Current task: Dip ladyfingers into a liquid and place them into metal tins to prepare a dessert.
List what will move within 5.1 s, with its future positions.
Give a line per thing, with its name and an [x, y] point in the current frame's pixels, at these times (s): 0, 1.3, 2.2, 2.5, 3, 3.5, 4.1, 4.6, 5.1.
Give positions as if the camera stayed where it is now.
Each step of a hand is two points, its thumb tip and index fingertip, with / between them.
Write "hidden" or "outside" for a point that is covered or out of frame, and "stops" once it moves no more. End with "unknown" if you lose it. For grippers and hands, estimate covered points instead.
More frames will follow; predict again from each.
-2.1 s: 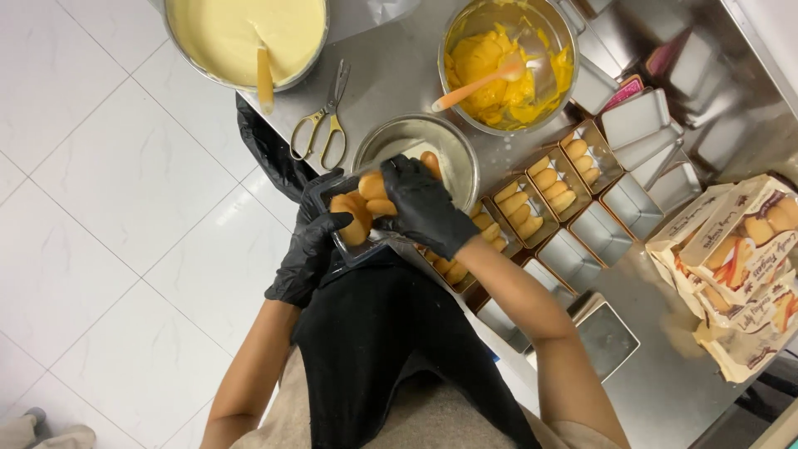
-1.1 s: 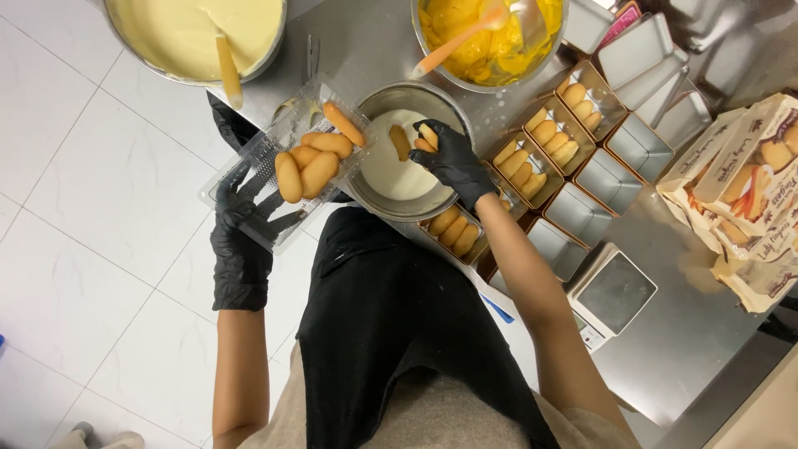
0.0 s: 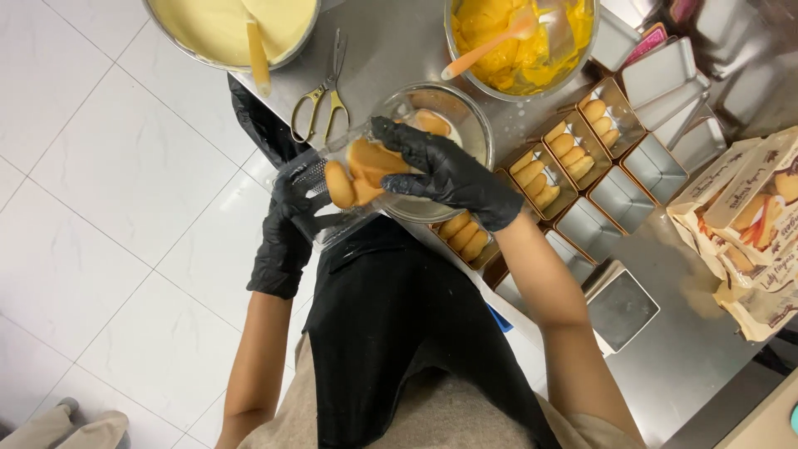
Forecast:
clear plastic ladyfinger tray: [343, 185] [301, 157] [300, 156] [299, 156] [300, 151] stops
ladyfinger biscuit: [430, 122] [422, 168] hidden hidden [431, 181] [431, 166] [432, 167] [430, 153] [427, 138]
ladyfinger biscuit: [421, 143] [421, 143] [395, 163] stops
left hand: [294, 209]/[299, 163] [255, 203]/[262, 158] [250, 195]/[258, 157] [251, 200]/[259, 157] [251, 195]/[261, 153] [250, 192]/[260, 152] [253, 197]/[259, 155] [253, 195]/[258, 154] [246, 193]/[256, 152]
right hand: [390, 187]/[378, 130] [433, 159]/[427, 141] [405, 174]/[404, 161] [412, 166]/[413, 164] [437, 181]/[426, 170] [436, 171]/[431, 148] [439, 150]/[435, 131] [407, 173]/[412, 135] [431, 154]/[426, 140]

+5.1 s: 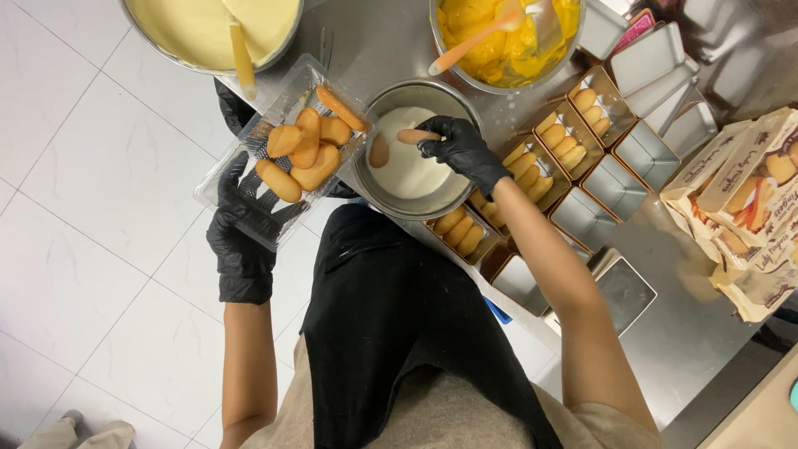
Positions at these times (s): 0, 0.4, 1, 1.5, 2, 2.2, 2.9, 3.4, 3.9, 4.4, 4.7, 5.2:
clear plastic ladyfinger tray: [284, 151] [290, 152] [318, 141] [367, 133] [370, 137] [360, 139] [296, 156] [294, 154] [302, 153] [308, 152] [317, 149] [364, 148]
ladyfinger biscuit: [418, 135] [439, 130] [476, 159] [521, 287] hidden hidden hidden hidden hidden hidden hidden hidden
ladyfinger biscuit: [379, 150] [379, 150] [379, 150] [379, 150] [379, 150] [379, 150] [405, 147] [435, 149] [447, 152] [459, 154] [465, 155] [525, 293]
ladyfinger biscuit: [340, 107] [346, 109] [375, 105] [421, 110] [421, 111] [412, 110] [348, 112] [348, 110] [356, 112] [365, 113] [372, 114] [412, 124]
left hand: [235, 198]/[243, 155] [237, 195]/[250, 152] [269, 188]/[276, 137] [314, 166]/[331, 119] [318, 171]/[333, 124] [310, 174]/[320, 125] [245, 214]/[252, 159] [247, 208]/[251, 157] [248, 194]/[258, 155] [256, 200]/[266, 152] [270, 208]/[276, 148] [314, 183]/[324, 137]
right hand: [422, 151]/[417, 137] [444, 133]/[443, 119] [489, 163]/[489, 142] [528, 290]/[529, 281] [519, 289]/[510, 274] [524, 291]/[514, 276] [412, 157]/[403, 134] [455, 159]/[445, 136] [458, 150]/[455, 141] [464, 156]/[460, 146] [470, 160]/[472, 142] [533, 300]/[536, 285]

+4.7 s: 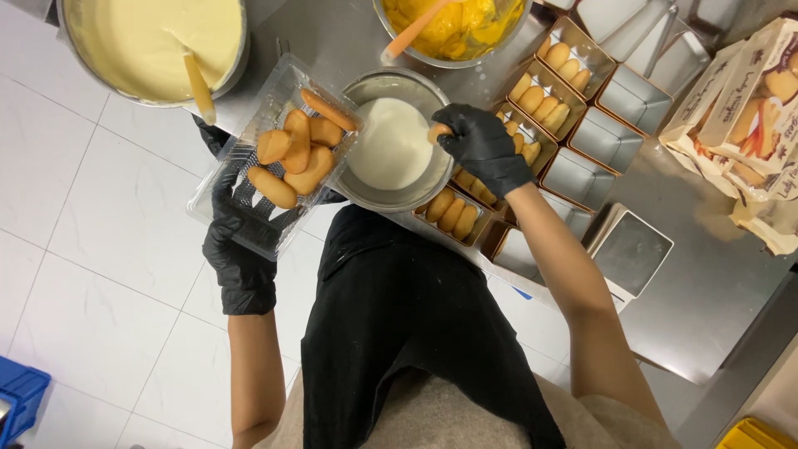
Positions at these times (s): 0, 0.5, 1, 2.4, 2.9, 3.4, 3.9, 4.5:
clear plastic ladyfinger tray: [274, 155] [324, 144] [333, 147] [319, 179] [259, 163] [253, 163] stops
ladyfinger biscuit: [438, 132] [532, 261] [517, 249] [492, 253] stops
ladyfinger biscuit: [328, 109] [380, 110] [390, 113] [381, 129] [349, 153] stops
ladyfinger biscuit: hidden hidden hidden [408, 143] [408, 149] [408, 149] [407, 162] hidden
left hand: [235, 222]/[235, 161] [275, 190]/[282, 142] [284, 189]/[292, 141] [267, 217]/[263, 173] [225, 221]/[217, 180] [220, 226]/[213, 181] stops
right hand: [443, 136]/[441, 117] [537, 269]/[539, 252] [526, 261]/[522, 247] [388, 152]/[378, 119] [425, 132]/[423, 118] [367, 162]/[350, 142] [411, 156]/[395, 132] [395, 162]/[385, 145]

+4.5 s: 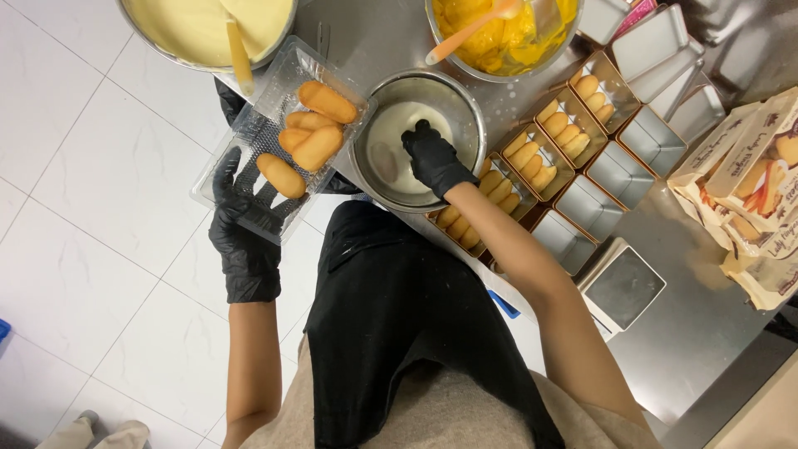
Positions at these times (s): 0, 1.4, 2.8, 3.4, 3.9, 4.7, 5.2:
ladyfinger biscuit: [385, 142] [385, 142] [385, 142] [411, 112] [403, 134] [402, 141] [423, 116]
right hand: [410, 160]/[404, 142] [409, 144]/[408, 120] [439, 134]/[432, 127] [414, 133]/[425, 117] [410, 138]/[398, 123] [407, 138]/[406, 121] [433, 130]/[428, 108]

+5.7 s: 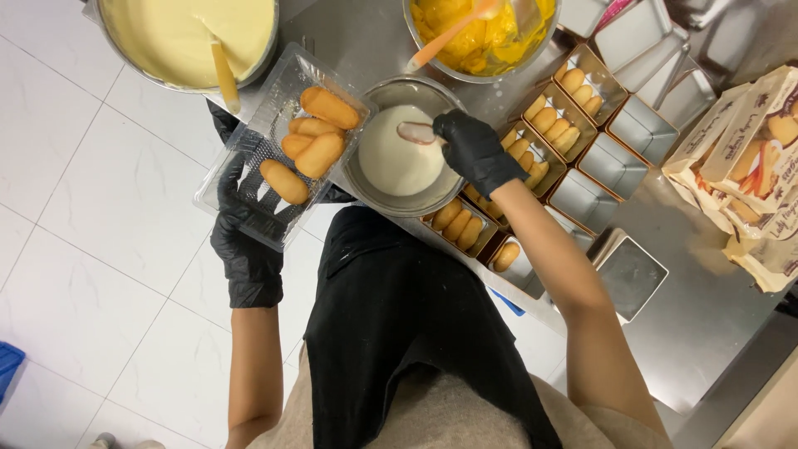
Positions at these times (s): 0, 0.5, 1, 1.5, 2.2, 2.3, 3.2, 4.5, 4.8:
clear plastic ladyfinger tray: [284, 145] [293, 140] [331, 135] [358, 138] [339, 136] [336, 136] [281, 138] [292, 143] [314, 137]
ladyfinger biscuit: [429, 141] [447, 153] [525, 257] [519, 278] [509, 275] [508, 274] hidden [509, 274] [509, 274]
ladyfinger biscuit: [416, 132] [416, 132] [416, 132] [416, 132] [416, 132] [416, 132] [396, 139] [449, 143] [477, 170]
left hand: [240, 206]/[239, 157] [244, 197]/[249, 148] [280, 189]/[285, 136] [307, 181]/[316, 133] [286, 187]/[295, 134] [286, 184]/[292, 136] [239, 206]/[237, 148] [248, 200]/[249, 148] [260, 194]/[265, 140]
right hand: [450, 139]/[443, 127] [451, 158]/[452, 143] [546, 262]/[547, 249] [535, 287]/[535, 273] [519, 282]/[516, 277] [519, 285]/[516, 275] [405, 144]/[409, 120] [449, 140]/[456, 133] [485, 171]/[484, 149]

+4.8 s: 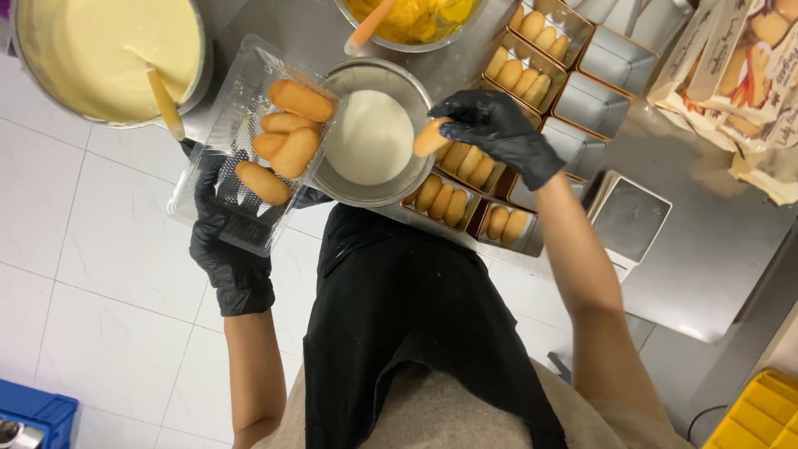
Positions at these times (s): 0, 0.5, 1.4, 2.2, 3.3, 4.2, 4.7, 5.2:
clear plastic ladyfinger tray: [256, 145] [303, 133] [311, 123] [310, 123] [326, 117] [356, 108] [358, 99] [444, 159]
ladyfinger biscuit: [496, 222] [496, 222] [496, 222] [496, 222] [515, 234] hidden hidden hidden
ladyfinger biscuit: [514, 226] [514, 226] [514, 226] [514, 226] [532, 235] hidden hidden hidden
ladyfinger biscuit: [431, 137] [542, 236] hidden [548, 237] [559, 234] hidden hidden hidden
rectangular gold metal tin: [510, 228] [510, 228] [510, 228] [523, 233] [529, 238] [517, 255] [531, 248] [529, 239]
left hand: [212, 214]/[210, 158] [254, 192]/[260, 135] [265, 176]/[267, 126] [266, 181]/[266, 125] [278, 165]/[280, 115] [299, 154]/[304, 100] [310, 149]/[311, 96] [389, 163]/[402, 126]
right hand: [443, 135]/[437, 113] [540, 238]/[540, 225] [542, 245]/[543, 235] [557, 243]/[554, 229] [559, 256]/[558, 232] [527, 256]/[535, 244] [511, 247]/[519, 246] [510, 230]/[523, 231]

